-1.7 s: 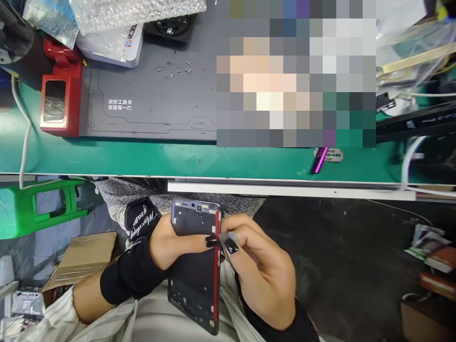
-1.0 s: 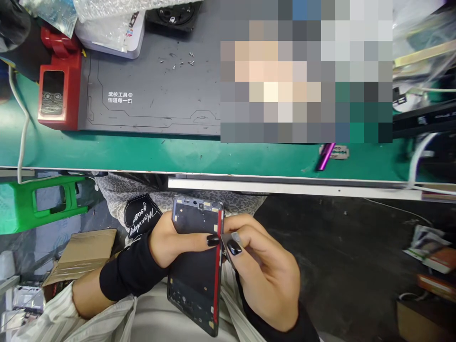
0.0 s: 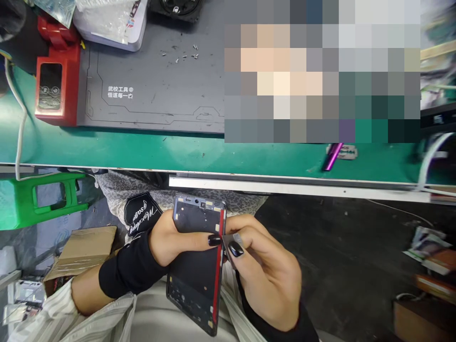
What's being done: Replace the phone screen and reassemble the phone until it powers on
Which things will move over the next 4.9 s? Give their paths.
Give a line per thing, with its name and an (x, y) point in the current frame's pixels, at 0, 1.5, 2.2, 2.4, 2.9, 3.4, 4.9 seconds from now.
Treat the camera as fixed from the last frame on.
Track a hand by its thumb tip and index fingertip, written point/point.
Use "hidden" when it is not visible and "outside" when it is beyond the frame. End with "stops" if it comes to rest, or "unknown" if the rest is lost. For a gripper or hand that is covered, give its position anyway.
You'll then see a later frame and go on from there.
black phone body without screen: (196, 264) (196, 252) (194, 246) (193, 245) (192, 245) (193, 244) (196, 241)
red adhesive backing strip: (218, 267) (218, 257) (214, 252) (213, 251) (212, 249) (214, 248) (216, 243)
small metal blade: (230, 242) (231, 237) (227, 233) (227, 232) stops
left hand: (220, 240)/(218, 231) (219, 237)/(224, 219) (216, 235)/(222, 217) (214, 235)/(219, 216) (213, 234)/(219, 215) (214, 233)/(219, 217) (215, 230)/(222, 214)
right hand: (231, 240)/(240, 267) (231, 237)/(240, 262) (228, 235)/(232, 255) (226, 233)/(231, 254) (228, 234)/(231, 249) (226, 230)/(232, 249) (227, 230)/(231, 246)

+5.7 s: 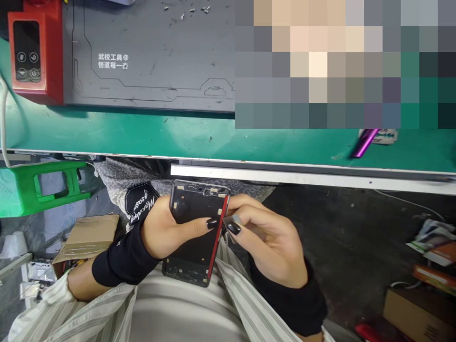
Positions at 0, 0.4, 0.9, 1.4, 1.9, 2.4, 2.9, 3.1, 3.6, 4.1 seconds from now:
small metal blade: (230, 221) (232, 222) (231, 221) (231, 220) (231, 216) (243, 222) (236, 223) (234, 222) (232, 222) (233, 228)
left hand: (218, 224)/(224, 210) (218, 222)/(227, 207) (218, 226)/(229, 206) (217, 223)/(226, 208) (221, 222)/(230, 208) (226, 219)/(231, 208) (226, 221)/(233, 210) (225, 222)/(231, 210) (226, 221)/(233, 208) (231, 227)/(237, 214)
right hand: (229, 221)/(236, 244) (230, 221)/(239, 246) (232, 224)/(238, 243) (231, 224)/(234, 238) (233, 220)/(231, 228) (244, 225)/(250, 244) (235, 223)/(241, 245) (234, 222)/(241, 244) (234, 226)/(235, 240) (236, 232)/(234, 239)

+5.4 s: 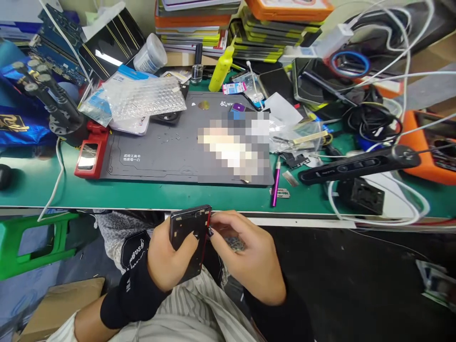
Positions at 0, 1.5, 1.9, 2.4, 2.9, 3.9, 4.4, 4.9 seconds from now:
black phone body without screen: (190, 241) (196, 229) (194, 228) (181, 231) (187, 212) (145, 168) (154, 173) (151, 171)
red adhesive backing strip: (205, 239) hidden hidden (227, 242) hidden hidden hidden hidden
copper-backed replacement screen: (229, 152) (229, 152) (229, 152) (229, 152) (229, 152) (226, 152) (229, 157) (232, 174)
left hand: (199, 230)/(201, 215) (197, 232)/(203, 216) (198, 231)/(203, 215) (180, 210)/(181, 203) (153, 183)/(177, 177) (100, 173)/(113, 151) (119, 176)/(142, 179) (194, 228)/(186, 203)
right hand: (214, 227)/(207, 226) (218, 211)/(214, 212) (218, 213)/(215, 211) (255, 252)/(256, 258) unknown

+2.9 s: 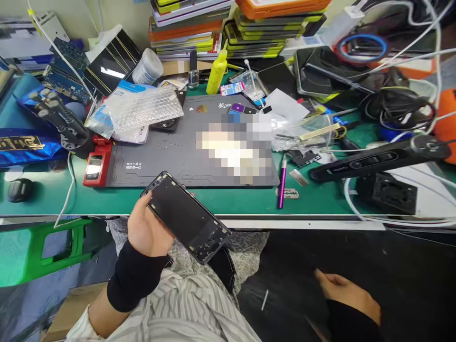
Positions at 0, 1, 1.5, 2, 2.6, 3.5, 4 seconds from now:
black phone body without screen: (185, 218) (146, 177) (155, 180) (150, 181) stops
copper-backed replacement screen: (230, 154) (227, 154) (228, 160) (227, 180) (240, 190) (249, 192) (232, 198)
left hand: (152, 191)/(176, 184) (106, 183)/(117, 162) (123, 185)/(145, 186) (193, 234)/(182, 209) (190, 216)/(192, 216) (209, 226)/(205, 177) (202, 238)/(200, 191)

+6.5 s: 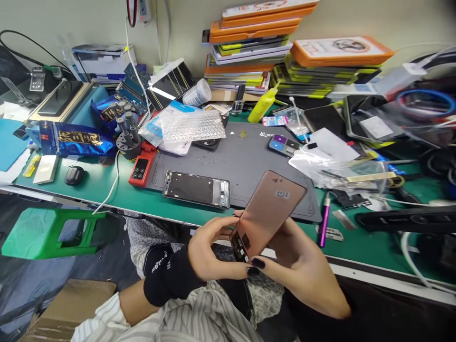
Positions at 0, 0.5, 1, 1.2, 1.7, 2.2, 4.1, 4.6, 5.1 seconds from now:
black phone body without screen: (197, 189) (193, 189) (230, 171) (248, 165) (230, 156) (243, 151) hidden hidden (211, 142)
copper-backed replacement screen: (266, 216) (336, 228) (369, 202) (343, 186) (287, 158) (255, 164) (230, 205) (229, 200) (241, 195)
left hand: (258, 277)/(241, 222) (167, 197)/(174, 169) (230, 195)/(235, 144) (248, 198)/(252, 151) (232, 154)/(241, 149) (233, 157)/(248, 151) unknown
right hand: (253, 250)/(252, 216) (313, 262)/(300, 220) (290, 226)/(324, 195) (273, 214)/(316, 191) (252, 199)/(278, 180) (244, 200)/(264, 180) (236, 206)/(240, 182) (239, 203)/(236, 189) unknown

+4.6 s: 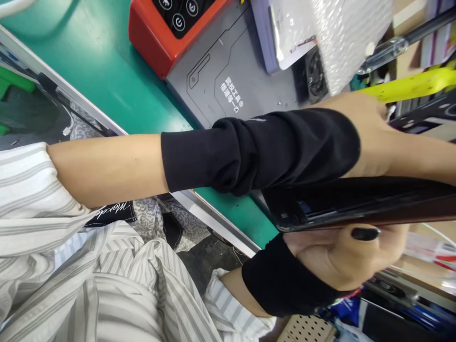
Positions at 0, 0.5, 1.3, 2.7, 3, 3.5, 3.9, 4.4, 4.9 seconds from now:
black phone body without screen: hidden hidden outside outside (433, 156) (332, 148) (409, 206) hidden (319, 198)
copper-backed replacement screen: (370, 220) outside hidden hidden hidden hidden (335, 179) (335, 187) (415, 237)

